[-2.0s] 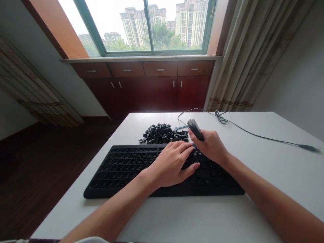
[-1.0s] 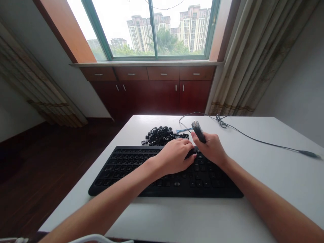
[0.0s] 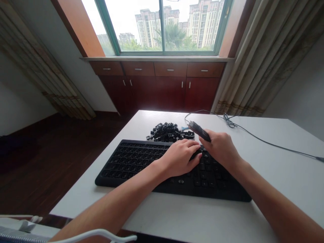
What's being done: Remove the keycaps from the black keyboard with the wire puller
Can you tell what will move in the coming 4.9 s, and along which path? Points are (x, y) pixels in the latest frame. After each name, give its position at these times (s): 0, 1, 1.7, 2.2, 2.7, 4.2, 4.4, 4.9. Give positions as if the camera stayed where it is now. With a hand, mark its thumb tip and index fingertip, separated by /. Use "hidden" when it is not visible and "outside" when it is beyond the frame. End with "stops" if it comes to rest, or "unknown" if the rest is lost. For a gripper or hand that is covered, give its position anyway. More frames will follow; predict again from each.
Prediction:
dark grey wire keycap puller: (201, 132) (213, 133) (229, 127) (236, 123) hidden (214, 134) (215, 135) (212, 137)
black keycap: hidden hidden (208, 148) (193, 139) (180, 135) hidden hidden hidden
left hand: (202, 155)/(204, 148) (211, 149)/(215, 145) (214, 153)/(212, 146) (198, 141)/(198, 141) (185, 133)/(183, 134) (210, 158)/(205, 141) (208, 156)/(202, 143) (207, 158)/(200, 146)
right hand: (202, 137)/(204, 141) (207, 134)/(210, 145) (217, 125)/(220, 141) (229, 121)/(223, 138) unknown

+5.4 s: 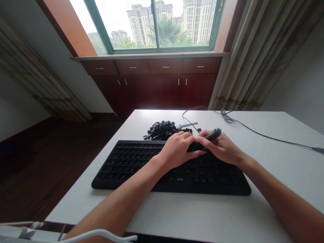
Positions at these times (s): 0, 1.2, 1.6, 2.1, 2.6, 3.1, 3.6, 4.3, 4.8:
dark grey wire keycap puller: (211, 136) (211, 134) (211, 133) (215, 130) (215, 130) (215, 129) stops
left hand: (205, 154)/(197, 144) (208, 153)/(208, 132) (207, 150)/(207, 132) (204, 155)/(201, 140) (190, 144)/(189, 143) (188, 142)/(188, 140) (198, 150)/(199, 145) (197, 153)/(199, 142) (197, 154)/(200, 144)
right hand: (200, 139)/(198, 144) (201, 137)/(203, 143) (202, 133)/(206, 144) (206, 126)/(204, 138) (206, 127)/(203, 138) (206, 125)/(203, 138) (207, 126)/(206, 133) (205, 129)/(210, 129) (206, 130)/(206, 124)

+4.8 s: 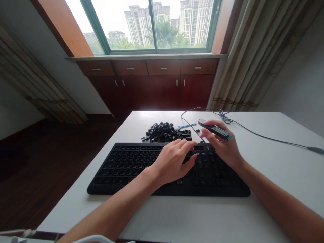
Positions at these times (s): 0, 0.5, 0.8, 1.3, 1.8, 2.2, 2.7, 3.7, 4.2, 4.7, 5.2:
dark grey wire keycap puller: (216, 130) (216, 124) (219, 124) (218, 125) (227, 133) (221, 136) (221, 135) (221, 136) (230, 132) (223, 135) (216, 132)
left hand: (196, 156)/(199, 146) (196, 155)/(199, 146) (195, 155)/(199, 145) (196, 155)/(199, 145) (200, 154)/(200, 143) (199, 156)/(200, 149) (201, 156)/(200, 152) (203, 156)/(201, 152) (203, 157)/(200, 150) (200, 161)/(200, 152) (200, 160)/(200, 153)
right hand: (205, 131)/(205, 125) (212, 127)/(210, 118) (210, 127)/(216, 120) (210, 126)/(219, 124) (216, 123)/(215, 140) (215, 122)/(209, 144) (203, 130)/(208, 146) (210, 128)/(212, 150) (226, 117)/(226, 139) (208, 128)/(222, 145) (200, 129)/(213, 142)

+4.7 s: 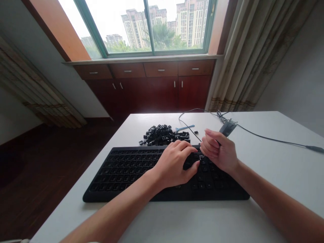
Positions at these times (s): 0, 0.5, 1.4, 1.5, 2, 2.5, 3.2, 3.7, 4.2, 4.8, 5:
dark grey wire keycap puller: (220, 137) (213, 134) (207, 137) (211, 139) (214, 139) (215, 138) (219, 135) (218, 135) (219, 131) (216, 134) (212, 133)
black keycap: hidden hidden hidden hidden hidden hidden (188, 155) (178, 142) hidden hidden hidden
left hand: (199, 163)/(198, 154) (199, 163)/(198, 155) (199, 162)/(193, 147) (199, 163)/(196, 147) (200, 161)/(203, 148) (200, 161)/(202, 149) (190, 158)/(193, 154) (178, 141)/(182, 141) (192, 156)/(195, 151) (201, 169)/(204, 161) (201, 169)/(204, 161)
right hand: (206, 130)/(220, 147) (198, 132)/(211, 144) (194, 135)/(208, 147) (197, 134)/(211, 147) (203, 133)/(215, 147) (206, 131)/(216, 145) (205, 131)/(216, 144) (204, 131)/(215, 143) (204, 126)/(215, 138) (201, 132)/(214, 144) (196, 132)/(209, 143)

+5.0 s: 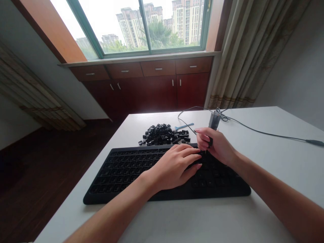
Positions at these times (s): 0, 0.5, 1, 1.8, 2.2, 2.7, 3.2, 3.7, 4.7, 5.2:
dark grey wire keycap puller: (212, 130) (209, 128) (218, 131) (214, 126) (214, 128) (217, 133) (222, 134) (224, 135) (214, 135) (211, 134)
left hand: (201, 166)/(205, 158) (201, 166)/(204, 159) (195, 157)/(198, 146) (198, 163)/(203, 158) (198, 162)/(205, 159) (201, 163)/(208, 157) (208, 161)/(201, 140) (207, 159)/(207, 141) (207, 161)/(203, 140) (205, 163)/(205, 153)
right hand: (195, 130)/(208, 140) (195, 125)/(202, 136) (204, 122)/(219, 140) (201, 120)/(216, 133) (199, 121)/(211, 136) (202, 126)/(215, 143) (207, 125)/(218, 144) (210, 124)/(221, 143) (198, 130)/(208, 144) (195, 129)/(208, 148)

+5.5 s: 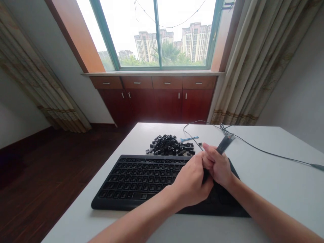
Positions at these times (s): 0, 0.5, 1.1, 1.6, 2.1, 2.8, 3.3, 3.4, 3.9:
dark grey wire keycap puller: (219, 151) (228, 145) (222, 143) (219, 145) (222, 145) (221, 146) (220, 145) (220, 146) (226, 147)
black keycap: hidden (202, 164) (185, 152) hidden hidden hidden hidden hidden hidden
left hand: (211, 177)/(213, 164) (203, 170)/(205, 162) (185, 153)/(188, 150) (205, 171)/(204, 167) (203, 173)/(204, 168) (209, 185)/(207, 174) (212, 186)/(212, 178) stops
right hand: (204, 144)/(216, 162) (213, 137)/(222, 155) (208, 138)/(216, 152) (208, 140)/(214, 156) (213, 135)/(218, 157) (208, 137)/(218, 156) (209, 140)/(212, 153) (212, 141)/(212, 149) (214, 137)/(224, 157)

